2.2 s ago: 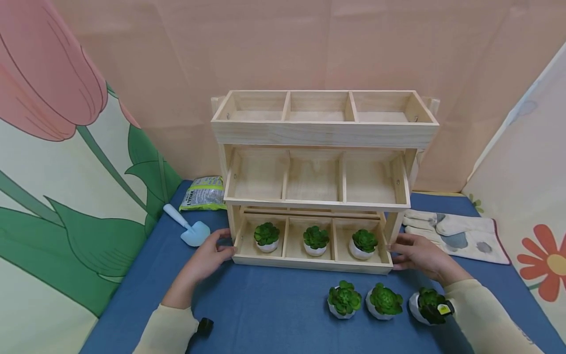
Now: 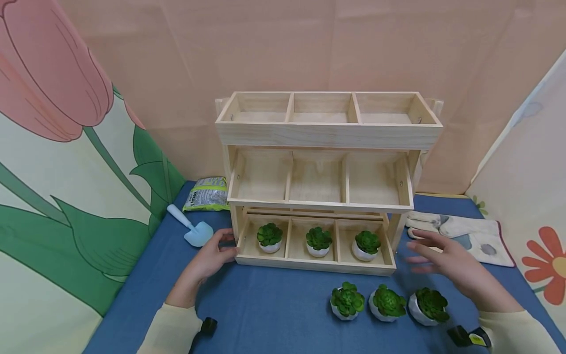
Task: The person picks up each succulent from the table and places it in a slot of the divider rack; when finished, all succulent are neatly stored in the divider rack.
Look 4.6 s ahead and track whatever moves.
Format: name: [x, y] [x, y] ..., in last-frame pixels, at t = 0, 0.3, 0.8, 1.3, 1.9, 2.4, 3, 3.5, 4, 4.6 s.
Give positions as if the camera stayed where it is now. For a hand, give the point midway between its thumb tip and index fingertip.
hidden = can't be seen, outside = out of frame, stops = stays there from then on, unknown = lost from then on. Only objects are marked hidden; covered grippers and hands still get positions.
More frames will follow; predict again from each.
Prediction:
green succulent in white pot: [428, 307] [428, 307] [428, 307] [428, 307] [428, 307] [428, 307] [429, 307] [429, 307] [429, 304] [429, 288]
right hand: [408, 237] [422, 241] [431, 255] [436, 278] [427, 297] [422, 299] [424, 304] [424, 304] [424, 303] [421, 284]

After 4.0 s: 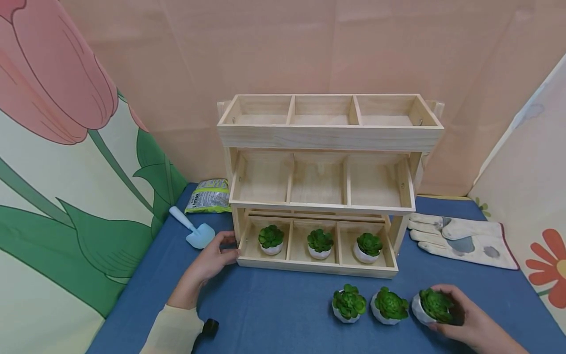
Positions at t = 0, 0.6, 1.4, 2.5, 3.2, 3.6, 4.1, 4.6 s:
green succulent in white pot: [432, 307] [431, 290] [401, 256] [334, 191] [282, 174] [260, 173] [251, 182] [248, 183]
right hand: [427, 305] [423, 287] [392, 255] [328, 196] [276, 176] [254, 175] [246, 184] [244, 184]

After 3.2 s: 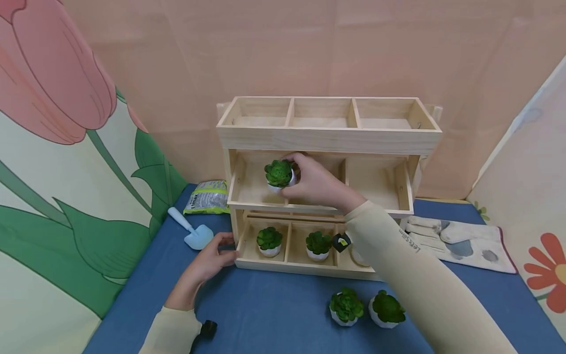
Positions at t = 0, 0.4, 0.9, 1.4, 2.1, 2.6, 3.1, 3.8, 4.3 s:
green succulent in white pot: [280, 176] [258, 175] [249, 183] [246, 184] stops
right hand: [275, 178] [253, 176] [245, 185] [242, 186] [242, 182] [249, 181] [271, 173] [331, 200] [374, 222]

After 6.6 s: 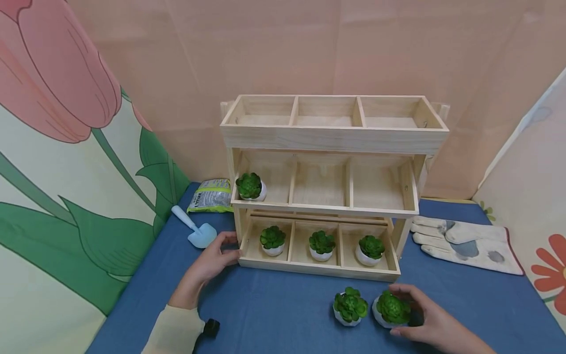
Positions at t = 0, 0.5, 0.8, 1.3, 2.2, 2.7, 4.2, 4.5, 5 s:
green succulent in white pot: [391, 309] [390, 309] [390, 309] [391, 310] [396, 295] [397, 268] [351, 200] [335, 188] [318, 181]
right hand: [387, 305] [386, 308] [386, 309] [387, 309] [390, 292] [391, 269] [346, 203] [332, 191] [314, 184]

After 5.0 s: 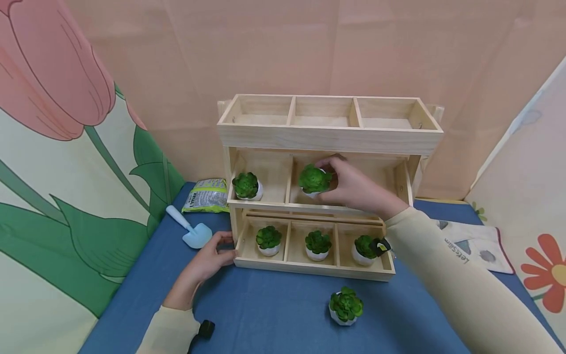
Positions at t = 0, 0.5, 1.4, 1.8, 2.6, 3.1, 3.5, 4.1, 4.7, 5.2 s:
green succulent in white pot: [315, 181] [306, 183] [304, 189] stops
right hand: [311, 183] [302, 184] [304, 187] [305, 187] [323, 191] [340, 210] [349, 247] [353, 283] [348, 296] [342, 298]

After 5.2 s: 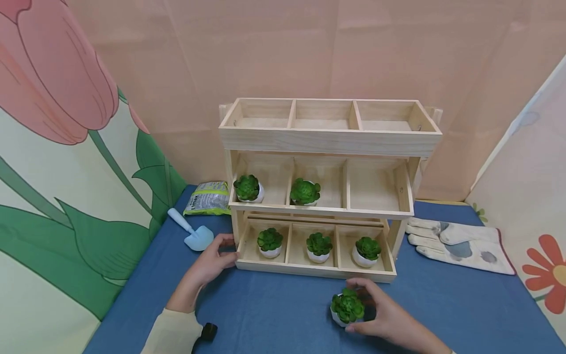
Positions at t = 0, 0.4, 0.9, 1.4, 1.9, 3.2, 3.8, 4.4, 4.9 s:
green succulent in white pot: [348, 308] [348, 308] [348, 307] [348, 307] [357, 294] [385, 243] [389, 207] [377, 190] [365, 189]
right hand: [343, 300] [341, 304] [340, 308] [341, 307] [350, 293] [378, 244] [383, 209] [372, 189] [360, 189]

